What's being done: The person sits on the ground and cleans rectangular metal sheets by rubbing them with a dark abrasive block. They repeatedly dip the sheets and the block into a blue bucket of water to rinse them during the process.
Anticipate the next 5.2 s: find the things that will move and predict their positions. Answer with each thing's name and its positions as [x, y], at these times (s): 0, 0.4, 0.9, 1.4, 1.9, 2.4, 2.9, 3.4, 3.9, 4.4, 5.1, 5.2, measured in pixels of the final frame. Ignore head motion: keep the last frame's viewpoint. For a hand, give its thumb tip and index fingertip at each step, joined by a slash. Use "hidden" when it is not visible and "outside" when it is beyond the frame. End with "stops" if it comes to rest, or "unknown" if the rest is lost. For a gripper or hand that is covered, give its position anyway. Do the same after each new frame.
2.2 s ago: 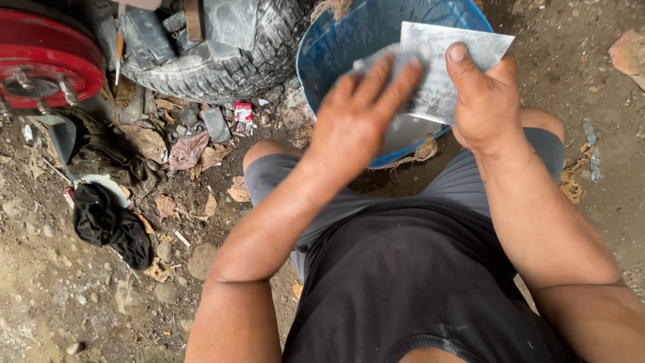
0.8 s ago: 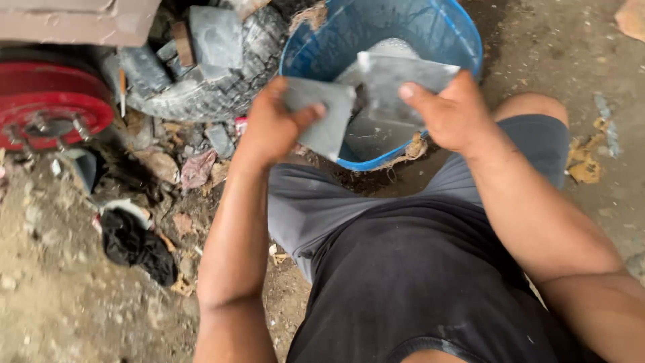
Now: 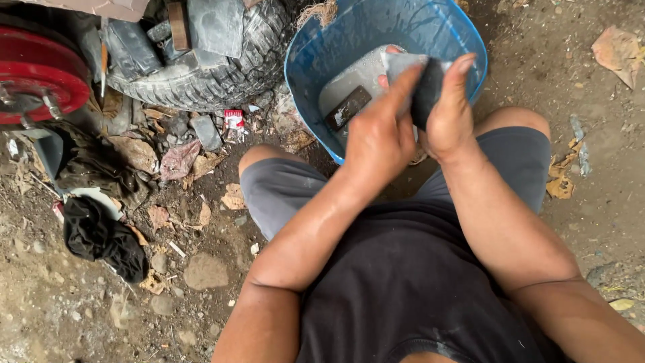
rectangular metal sheet: [429, 91] [423, 81] [399, 89] [408, 79] [404, 100] [394, 99] [421, 67] [437, 70] [419, 78] [416, 76] [396, 48] [405, 60]
rectangular metal sheet: [403, 76] [400, 76] [356, 79] [422, 109] [362, 55] [364, 36] [358, 73] [417, 72] [382, 65] [349, 50] [311, 33] [349, 37]
left hand: [400, 114]/[412, 68] [400, 98]/[408, 55] [358, 86]/[362, 65] [377, 109]/[408, 68] [361, 50]/[339, 45] [370, 30]/[351, 7] [360, 70]/[350, 38] [411, 112]/[399, 108] [384, 84]/[389, 58] [357, 74]/[367, 47] [315, 45]/[296, 27] [344, 53]/[327, 48]
right hand: [478, 62]/[409, 44] [464, 56]/[432, 40] [397, 91]/[389, 86] [410, 101]/[406, 91] [399, 112]/[395, 115] [398, 105]/[393, 105] [417, 87]/[413, 86] [449, 67]/[414, 32] [418, 88]/[408, 87] [425, 89]/[415, 77] [407, 53]/[399, 45] [410, 61]/[414, 60]

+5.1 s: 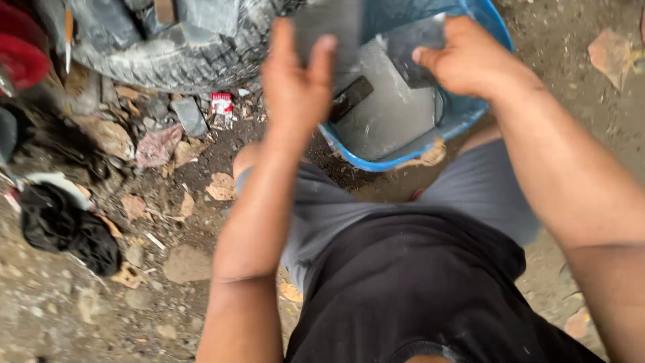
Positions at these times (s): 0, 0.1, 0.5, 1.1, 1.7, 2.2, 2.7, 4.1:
rectangular metal sheet: [413, 50] [414, 60] hidden hidden hidden [416, 13] [418, 12] [396, 20]
rectangular metal sheet: [331, 30] [372, 38] [352, 55] [351, 61] [385, 126] [398, 109] [416, 85] [356, 22]
left hand: [333, 43]/[314, 22] [364, 56]/[345, 48] [356, 78]/[344, 89] [358, 64]/[348, 70] [380, 128]/[378, 126] [390, 129]/[386, 114] [395, 97]/[406, 83] [355, 47]/[357, 24]
right hand: [424, 58]/[416, 48] [419, 63]/[423, 62] [402, 107]/[401, 111] [381, 93]/[383, 94] [406, 13]/[403, 19] [425, 21]/[432, 41] [423, 20]/[428, 33] [403, 32]/[397, 25]

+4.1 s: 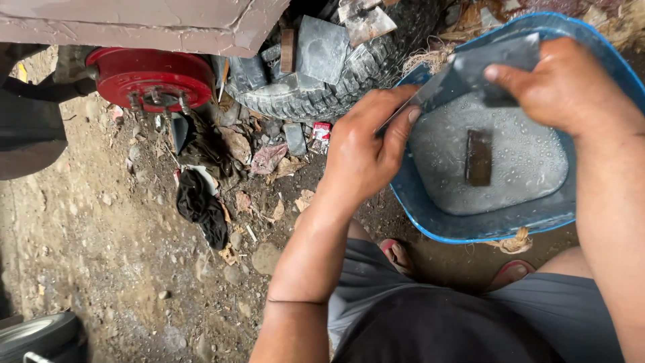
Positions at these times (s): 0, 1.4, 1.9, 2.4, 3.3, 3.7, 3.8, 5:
rectangular metal sheet: [494, 69] [485, 62] [487, 59] [483, 56] [479, 56] [480, 56] [487, 56] [492, 72]
rectangular metal sheet: [418, 96] [307, 5] [306, 8] [317, 4] outside outside [334, 8] [441, 47]
left hand: [415, 118]/[419, 97] [295, 19]/[301, 23] [299, 17]/[299, 22] [332, 7]/[335, 1] [314, 13]/[319, 21] [320, 2]/[328, 2] [318, 22]/[320, 26] [439, 55]/[433, 57]
right hand: [499, 83]/[495, 74] [488, 73]/[499, 68] [494, 71]/[507, 79] [495, 71]/[508, 81] [492, 65]/[505, 82] [494, 68]/[510, 79] [498, 66]/[511, 78] [499, 82]/[499, 85]

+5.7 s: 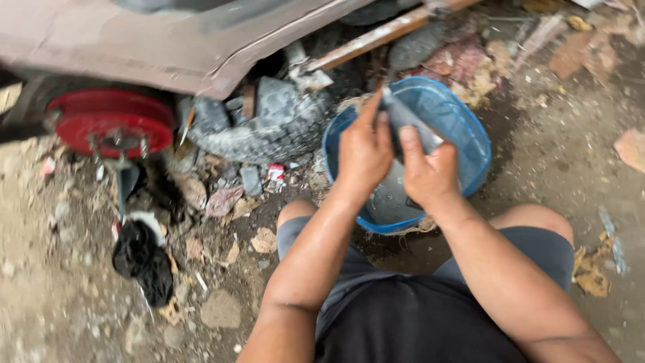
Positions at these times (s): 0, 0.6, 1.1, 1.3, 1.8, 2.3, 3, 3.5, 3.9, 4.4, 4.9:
rectangular metal sheet: [415, 129] [447, 113] [428, 156] [432, 150] [419, 157] [442, 130] [448, 120] [438, 149] [469, 134] [510, 115] [553, 96]
rectangular metal sheet: [383, 106] [422, 132] [391, 144] [393, 139] [378, 132] [401, 139] [419, 133] [362, 156] [363, 199] [432, 139] [484, 94]
left hand: [384, 123]/[386, 97] [407, 160]/[407, 126] [383, 137]/[363, 120] [406, 161]/[395, 126] [375, 134]/[376, 109] [384, 133]/[398, 117] [404, 141]/[407, 112] [341, 158]/[340, 153] [351, 204]/[348, 186] [447, 139]/[440, 134] [483, 108]/[480, 94]
right hand: [401, 126]/[395, 137] [447, 116]/[441, 125] [414, 152]/[413, 131] [415, 157]/[416, 136] [412, 154]/[406, 146] [433, 134]/[428, 133] [442, 124]/[438, 145] [432, 146]/[437, 146] [437, 183]/[449, 181] [481, 150]/[484, 163] [556, 91]/[561, 104]

